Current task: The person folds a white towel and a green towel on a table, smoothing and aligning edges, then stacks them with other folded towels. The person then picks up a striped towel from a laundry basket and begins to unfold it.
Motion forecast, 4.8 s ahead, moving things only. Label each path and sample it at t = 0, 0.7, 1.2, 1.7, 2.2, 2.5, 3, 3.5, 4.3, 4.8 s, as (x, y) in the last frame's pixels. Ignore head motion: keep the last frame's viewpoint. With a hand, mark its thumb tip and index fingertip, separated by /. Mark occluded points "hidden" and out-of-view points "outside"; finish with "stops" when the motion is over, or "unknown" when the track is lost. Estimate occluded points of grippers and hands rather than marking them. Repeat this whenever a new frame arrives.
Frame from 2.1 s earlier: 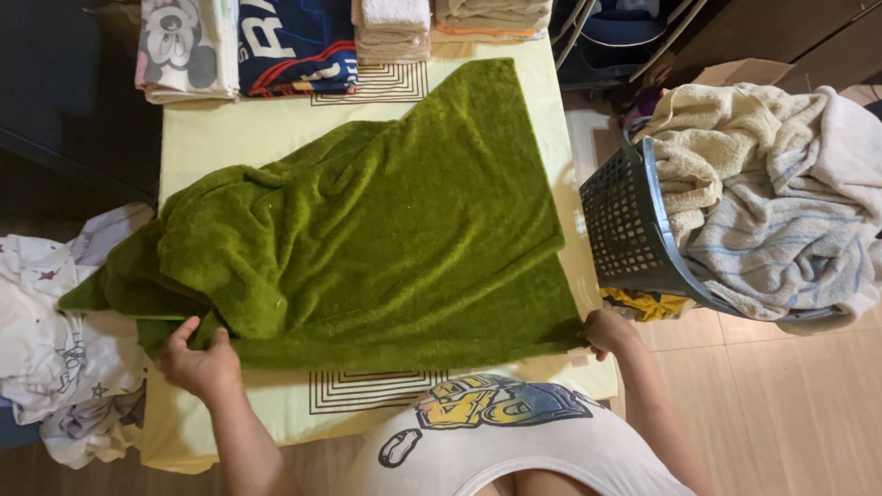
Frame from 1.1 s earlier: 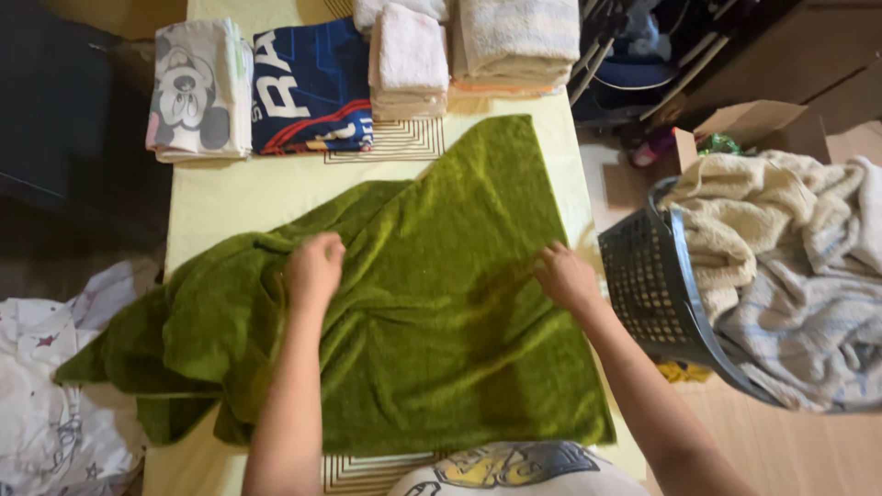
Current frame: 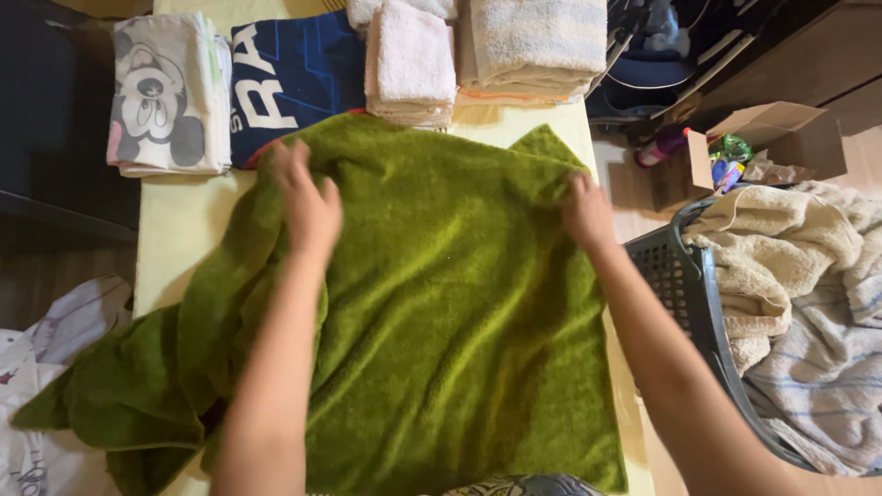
green towel: (386, 317) (388, 308) (389, 315) (385, 328) (391, 313) (389, 316) (381, 321) (391, 338) (394, 302) (389, 317)
left hand: (329, 181)/(299, 142) (383, 266)/(359, 234) (405, 413)/(386, 378) (383, 456)/(364, 421) (249, 440)/(204, 458) (220, 436)/(240, 400) (128, 486)/(141, 454) (379, 399)/(367, 382) (179, 378)/(160, 379) outside
right hand: (567, 204)/(570, 180) (544, 336)/(556, 307) (543, 414)/(546, 382) (574, 423)/(578, 393) (527, 435)/(525, 404) (496, 474)/(489, 436) (502, 470)/(491, 434) (499, 441)/(496, 433) (516, 406)/(517, 399) (517, 410)/(517, 399)

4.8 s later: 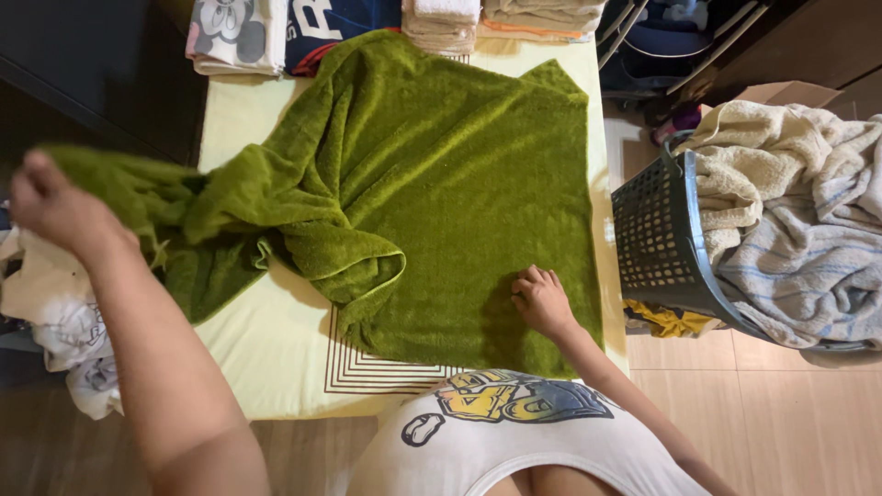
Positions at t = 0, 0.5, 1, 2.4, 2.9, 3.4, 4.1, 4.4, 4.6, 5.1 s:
green towel: (407, 204) (417, 199) (431, 204) (446, 197) (446, 210) (447, 211) (431, 218) stops
left hand: (29, 153)/(58, 165) (481, 185)/(487, 156) (350, 238)/(323, 205) (417, 169)/(439, 169) (385, 296)/(373, 272) (390, 296)/(382, 280) (233, 341)/(219, 333) (333, 332)/(308, 297) (289, 324)/(284, 297) (252, 338)/(240, 321)
right hand: (516, 300)/(517, 291) (471, 204)/(474, 185) (557, 189)/(549, 195) (537, 145)/(524, 157) (513, 284)/(521, 283) (526, 276)/(527, 263) (576, 274)/(567, 275) (542, 314)/(557, 308) (544, 336)/(568, 320) (627, 301)/(629, 296)

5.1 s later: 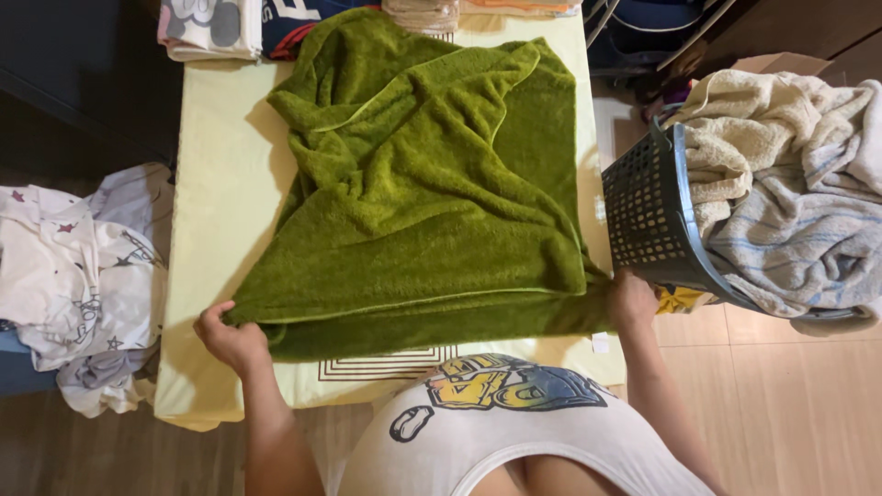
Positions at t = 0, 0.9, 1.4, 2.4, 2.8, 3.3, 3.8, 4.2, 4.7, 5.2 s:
green towel: (420, 197) (418, 198) (422, 189) (426, 158) (414, 150) (419, 156) (421, 153) (421, 156) (411, 157) (412, 160)
left hand: (241, 324)/(227, 306) (194, 322)/(181, 315) (210, 342)/(205, 319) (254, 229)/(235, 230) (128, 225)/(115, 217) (295, 237)/(294, 218) (455, 235)/(459, 209) (401, 207)/(412, 194) (403, 233)/(412, 224) (403, 253)/(413, 249)
right hand: (616, 278)/(618, 272) (577, 277)/(578, 280) (591, 308)/(592, 311) (609, 211)/(606, 212) (658, 157)/(656, 159) (572, 167)/(568, 170) (588, 178)/(585, 182) (551, 266)/(548, 272) (546, 278)/(547, 280) (545, 279)/(556, 284)

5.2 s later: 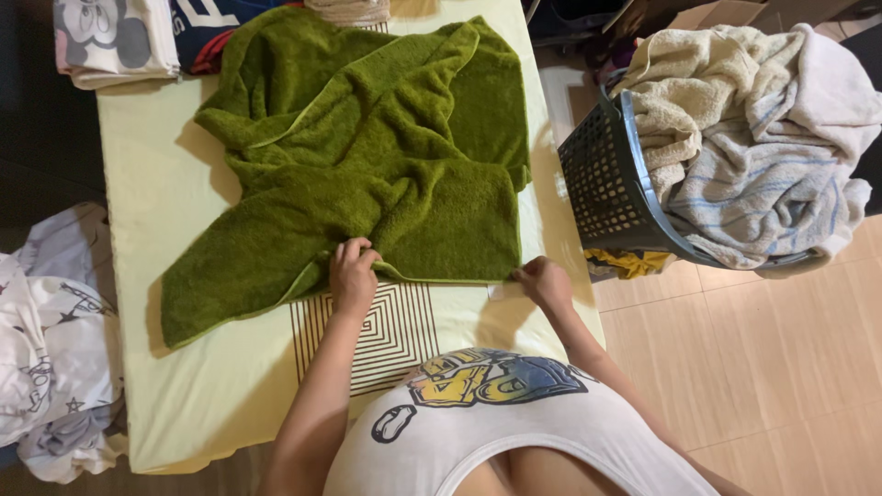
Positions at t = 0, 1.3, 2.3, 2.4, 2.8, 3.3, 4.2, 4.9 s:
green towel: (361, 168) (376, 168) (359, 145) (335, 119) (361, 165) (372, 195) stops
left hand: (365, 267)/(376, 261) (162, 313)/(150, 300) (35, 192)/(52, 196) outside (119, 300)/(128, 295) (148, 350)/(143, 346) (279, 279)/(272, 276) (249, 141)/(238, 128)
right hand: (515, 271)/(526, 274) (643, 184)/(625, 183) (649, 78)/(628, 79) (675, 59)/(655, 63) (558, 214)/(555, 221) (567, 273)/(568, 274) (522, 236)/(538, 220) (463, 49)/(482, 60)

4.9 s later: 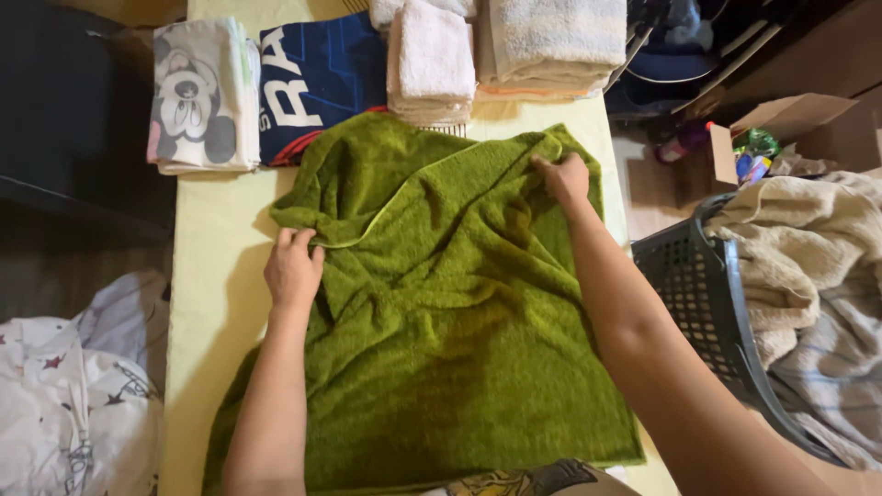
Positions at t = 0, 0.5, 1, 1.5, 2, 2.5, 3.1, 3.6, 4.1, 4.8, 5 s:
green towel: (430, 310) (430, 300) (430, 295) (416, 257) (418, 286) (417, 291) (419, 293) (420, 293) (418, 288) (421, 300) (414, 296)
left hand: (319, 246)/(311, 233) (282, 173)/(278, 173) (280, 178)/(249, 142) (149, 121)/(145, 110) (264, 195)/(240, 173) (288, 316)/(263, 319) (282, 316)/(263, 322) (284, 311)/(258, 317) (260, 397)/(224, 381) (251, 453)/(236, 456) (225, 450)/(199, 448)
right hand: (538, 159)/(555, 168) (571, 160)/(584, 153) (554, 155)/(561, 135) (621, 72)/(625, 66) (587, 189)/(589, 193) (588, 272)/(600, 264) (594, 276)/(612, 274) (599, 310)/(612, 323) (595, 341)/(603, 330) (628, 380)/(618, 378) (615, 400)/(618, 394)

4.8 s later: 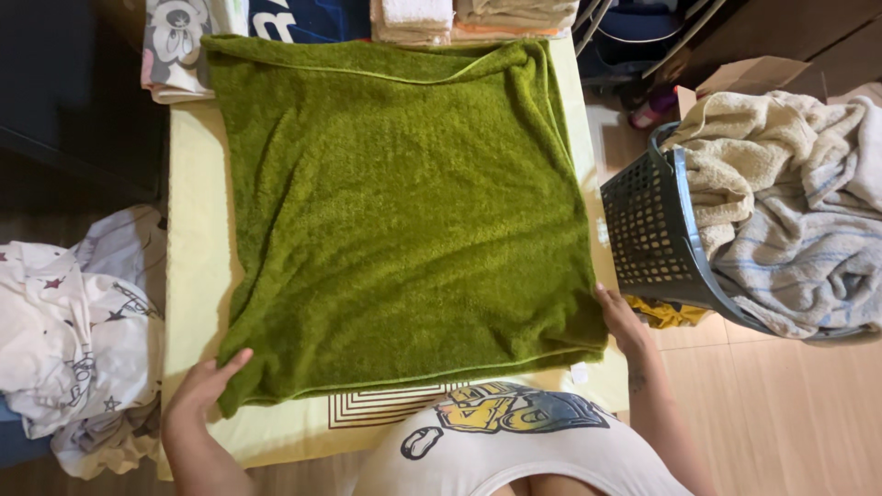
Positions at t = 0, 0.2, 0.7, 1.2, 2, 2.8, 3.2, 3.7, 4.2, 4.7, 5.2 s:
left hand: (249, 356)/(234, 366) (225, 352)/(199, 357) (245, 372)/(206, 375) (286, 395)/(270, 383) (226, 386)/(226, 378) (201, 397)/(200, 385) (227, 404)/(222, 399) (196, 411)/(189, 404) (292, 310)/(284, 286) (383, 274)/(358, 249) (415, 276)/(408, 244)
right hand: (599, 287)/(591, 291) (588, 307)/(591, 307) (595, 326)/(598, 333) (614, 314)/(619, 316) (597, 335)/(591, 325) (602, 341)/(593, 341) (595, 341)/(596, 339) (597, 344)/(605, 336) (563, 298)/(584, 269) (513, 271)/(517, 242) (523, 252)/(533, 223)

